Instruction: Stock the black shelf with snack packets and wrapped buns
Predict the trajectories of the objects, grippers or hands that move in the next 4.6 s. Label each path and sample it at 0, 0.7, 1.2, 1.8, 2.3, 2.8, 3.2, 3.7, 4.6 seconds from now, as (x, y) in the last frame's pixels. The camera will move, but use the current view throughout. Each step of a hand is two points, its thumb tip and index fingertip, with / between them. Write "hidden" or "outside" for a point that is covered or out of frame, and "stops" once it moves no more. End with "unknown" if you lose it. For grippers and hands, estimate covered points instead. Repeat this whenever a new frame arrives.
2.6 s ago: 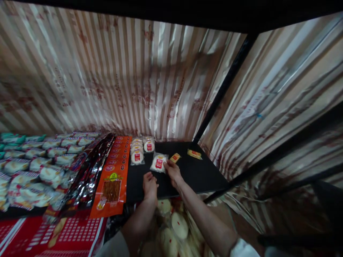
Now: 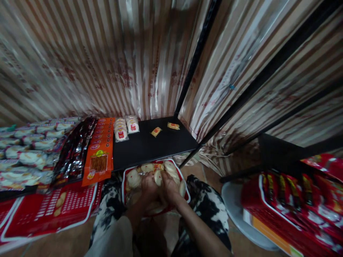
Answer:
round white snack packet with red label: (158, 177) (156, 170) (149, 159) (141, 151) (137, 133) (134, 129) stops
left hand: (153, 177)/(156, 174) (149, 181)/(155, 180) (140, 173)/(142, 165) (136, 152)/(136, 146) (133, 138)/(133, 131) (135, 138)/(136, 131) (135, 139)/(135, 132) (150, 161)/(155, 159) (161, 186)/(166, 188)
right hand: (163, 182)/(160, 171) (160, 166)/(162, 166) (153, 160)/(157, 158) (145, 151)/(147, 150) (141, 134)/(142, 132) (139, 130)/(138, 129) (138, 131)/(138, 128) (162, 152)/(160, 149) (166, 167)/(167, 169)

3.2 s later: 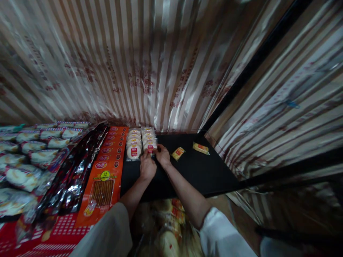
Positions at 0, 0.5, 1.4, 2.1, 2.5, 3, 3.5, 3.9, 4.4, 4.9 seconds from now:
round white snack packet with red label: hidden hidden hidden (187, 230) (175, 227) (162, 203) (154, 176) (155, 161) (152, 153) (151, 153)
left hand: (150, 161)/(151, 150) (172, 207)/(179, 203) outside unknown
right hand: (155, 149)/(155, 146) (191, 195)/(186, 186) (191, 213)/(190, 215) (204, 224)/(199, 226) (189, 220)/(191, 224) (174, 204)/(176, 190) (160, 181)/(161, 177) (159, 160)/(158, 158) (157, 153)/(158, 149) (157, 153)/(157, 148)

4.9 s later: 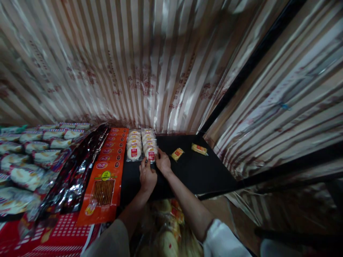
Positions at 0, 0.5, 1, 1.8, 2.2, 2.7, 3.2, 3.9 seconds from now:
round white snack packet with red label: hidden hidden hidden (212, 252) (178, 222) (159, 180) (153, 162) (152, 162)
left hand: (150, 170)/(150, 160) (159, 196)/(165, 190) (188, 255)/(197, 252) (190, 239)/(192, 233) (171, 225)/(169, 219) (151, 187)/(152, 183) (148, 172)/(148, 166) (150, 174)/(146, 162)
right hand: (156, 154)/(157, 149) (173, 186)/(170, 178) (212, 256)/(215, 244) (235, 251)/(224, 241) (194, 219)/(191, 205) (164, 184)/(162, 178) (159, 163)/(159, 159) (159, 163)/(159, 156)

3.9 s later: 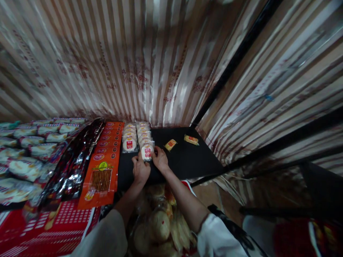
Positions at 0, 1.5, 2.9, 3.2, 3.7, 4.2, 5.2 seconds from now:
round white snack packet with red label: hidden (195, 222) (153, 168) (149, 162) (148, 159) stops
left hand: (145, 163)/(141, 153) (180, 223)/(182, 219) (143, 184)/(145, 175) (147, 176)/(148, 165) (146, 174)/(148, 163) (148, 178)/(151, 169) (177, 233)/(183, 229)
right hand: (153, 153)/(154, 147) (209, 231)/(205, 205) (157, 168)/(155, 165) (154, 161)/(152, 155) (153, 158)/(154, 152) (164, 165)/(162, 160) (187, 204)/(184, 202)

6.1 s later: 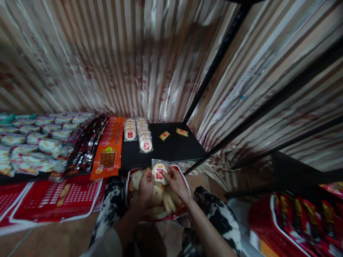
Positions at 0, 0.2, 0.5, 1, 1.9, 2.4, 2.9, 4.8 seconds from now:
round white snack packet with red label: (160, 172) (155, 166) (149, 155) (147, 150) stops
left hand: (154, 174)/(154, 172) (150, 169)/(150, 167) (143, 159)/(144, 156) (142, 156)/(142, 152) (159, 181)/(164, 179) (164, 189)/(170, 188) (158, 179)/(158, 171) unknown
right hand: (163, 171)/(162, 169) (159, 164)/(159, 160) (153, 154)/(154, 149) (151, 150)/(152, 146) (179, 181)/(178, 179) (180, 190)/(176, 189) (176, 171)/(170, 171) (137, 137)/(135, 132)

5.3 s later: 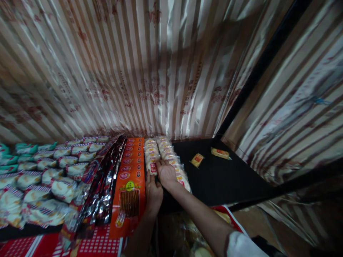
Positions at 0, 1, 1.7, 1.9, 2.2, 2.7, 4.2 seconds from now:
round white snack packet with red label: hidden hidden hidden hidden outside (167, 206) (152, 174)
left hand: (156, 184)/(156, 173) (187, 221)/(194, 218) outside outside outside/(207, 236) (170, 208)/(164, 201) (156, 195)/(155, 181)
right hand: (160, 168)/(156, 163) (202, 202)/(196, 194) outside outside (238, 249)/(230, 252) (177, 200)/(176, 197) (157, 173)/(155, 166)

